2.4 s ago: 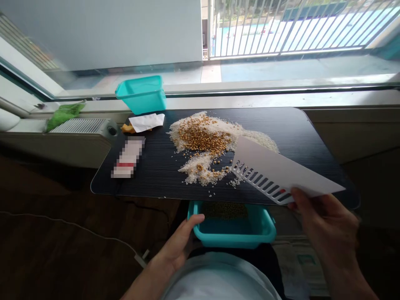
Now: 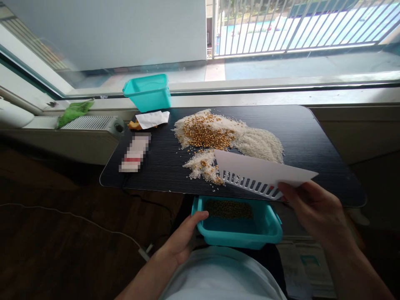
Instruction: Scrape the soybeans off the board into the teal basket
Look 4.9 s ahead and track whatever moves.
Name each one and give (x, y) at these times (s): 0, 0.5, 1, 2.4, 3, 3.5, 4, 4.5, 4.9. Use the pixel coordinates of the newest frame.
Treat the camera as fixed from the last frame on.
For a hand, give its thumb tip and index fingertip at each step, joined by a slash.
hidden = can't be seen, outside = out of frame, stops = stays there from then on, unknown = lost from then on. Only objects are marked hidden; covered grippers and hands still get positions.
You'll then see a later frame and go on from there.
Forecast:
white slotted plastic scraper: (258, 173) (255, 173) (252, 172) (253, 179) (255, 178) (251, 181) (250, 181) (203, 175) (244, 174)
teal basket with beans: (237, 223) (235, 221) (232, 220) (227, 216) (224, 215) (224, 215) (224, 215) (203, 211) (212, 213)
small heap of soybeans and rice: (204, 167) (204, 167) (203, 166) (202, 166) (202, 166) (201, 166) (202, 165) (204, 157) (199, 165)
left hand: (208, 210)/(213, 211) (206, 211)/(211, 209) (204, 209)/(209, 208) (200, 207)/(205, 207) (198, 207)/(202, 207) (198, 207)/(202, 208) (198, 206)/(202, 207) (177, 207)/(183, 207) (186, 208)/(191, 207)
right hand: (277, 184)/(277, 178) (272, 179)/(272, 173) (270, 180)/(270, 173) (272, 187)/(273, 179) (272, 186)/(273, 178) (269, 189)/(270, 181) (267, 189)/(268, 180) (222, 180)/(219, 177) (258, 181)/(259, 176)

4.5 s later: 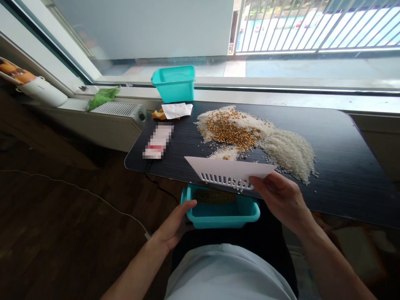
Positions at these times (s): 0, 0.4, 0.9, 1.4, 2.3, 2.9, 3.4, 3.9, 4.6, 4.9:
white slotted plastic scraper: (229, 172) (275, 176) (271, 176) (274, 181) (271, 185) (244, 181) (284, 185) (276, 184) (252, 180) (222, 176)
teal basket with beans: (221, 208) (231, 211) (240, 215) (240, 214) (240, 214) (236, 212) (241, 214) (241, 214) (238, 213) (226, 210)
small heap of soybeans and rice: (225, 154) (220, 161) (218, 162) (219, 160) (221, 159) (223, 158) (222, 162) stops
left hand: (196, 199)/(200, 200) (206, 201)/(209, 202) (213, 204)/(216, 204) (214, 203)/(216, 204) (214, 203)/(216, 205) (210, 202)/(213, 203) (216, 203)/(218, 204) (216, 202)/(217, 203) (211, 201)/(215, 201) (203, 201)/(206, 198)
right hand: (250, 179)/(245, 176) (293, 184)/(293, 180) (292, 187)/(290, 182) (296, 193)/(292, 185) (294, 195)/(291, 189) (268, 189)/(262, 185) (307, 197)/(305, 190) (297, 196)/(295, 189) (268, 195)/(267, 191) (237, 187)/(238, 186)

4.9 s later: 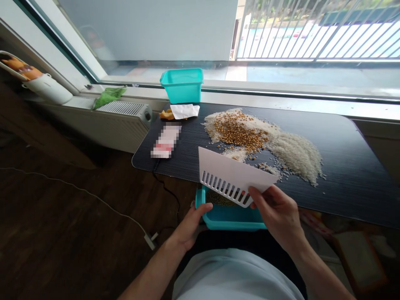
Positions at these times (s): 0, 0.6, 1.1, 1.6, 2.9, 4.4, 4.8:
white slotted plastic scraper: (233, 176) (257, 178) (317, 174) (305, 181) (306, 165) (318, 187) (292, 175)
teal basket with beans: (234, 211) (236, 211) (258, 219) (260, 219) (277, 225) (269, 222) (260, 218)
left hand: (212, 202)/(213, 199) (211, 204)/(212, 200) (231, 203)/(231, 206) (234, 202)/(234, 204) (248, 204)/(246, 207) (240, 204)/(240, 207) (234, 203)/(234, 205)
right hand: (250, 188)/(249, 186) (271, 194)/(272, 192) (329, 194)/(330, 193) (322, 199)/(320, 195) (323, 178)/(321, 175) (342, 201)/(339, 193) (316, 185)/(315, 179)

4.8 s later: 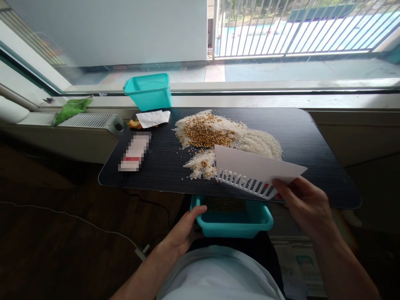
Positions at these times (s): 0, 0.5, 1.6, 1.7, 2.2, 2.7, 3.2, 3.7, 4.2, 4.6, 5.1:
white slotted plastic scraper: (253, 172) (233, 182) (248, 170) (249, 172) (250, 169) (248, 171) (248, 175) (247, 174) (248, 180) (238, 180) (263, 159)
teal basket with beans: (232, 216) (222, 213) stops
left hand: (206, 205)/(209, 207) (197, 204)/(201, 204) stops
right hand: (272, 180)/(272, 173) (252, 188)/(250, 181) (264, 178)/(265, 173) (265, 179)/(267, 173) (264, 177)/(265, 174) (263, 179)/(264, 175) (265, 182)/(266, 175) (263, 181)/(263, 175) (266, 188)/(266, 179) (255, 187)/(256, 182) (278, 169)/(280, 170)

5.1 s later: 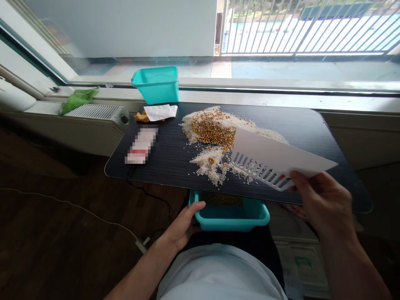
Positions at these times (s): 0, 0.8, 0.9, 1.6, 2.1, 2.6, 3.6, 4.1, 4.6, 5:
white slotted plastic scraper: (274, 158) (252, 167) (254, 167) (247, 167) (261, 172) (262, 175) (266, 170) (265, 178) (275, 174) (268, 171)
right hand: (289, 168)/(291, 170) (270, 175)/(270, 173) (272, 174)/(271, 172) (266, 175)/(266, 173) (277, 180)/(278, 174) (279, 182)/(280, 176) (281, 179)/(282, 171) (283, 185)/(284, 179) (290, 182)/(291, 178) (284, 180)/(285, 172)

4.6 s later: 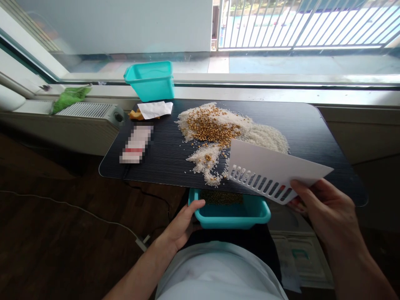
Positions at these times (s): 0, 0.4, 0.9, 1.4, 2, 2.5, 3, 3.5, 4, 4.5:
white slotted plastic scraper: (272, 170) (265, 167) (262, 173) (252, 171) (250, 164) (248, 164) (246, 167) (246, 165) (247, 169) (248, 170)
right hand: (287, 178)/(288, 174) (281, 176)/(283, 168) (280, 181)/(279, 173) (270, 178)/(270, 173) (266, 169)/(268, 169) (266, 168)/(265, 166) (264, 172)/(264, 166) (264, 171)/(264, 167) (265, 175)/(265, 168) (265, 178)/(266, 170)

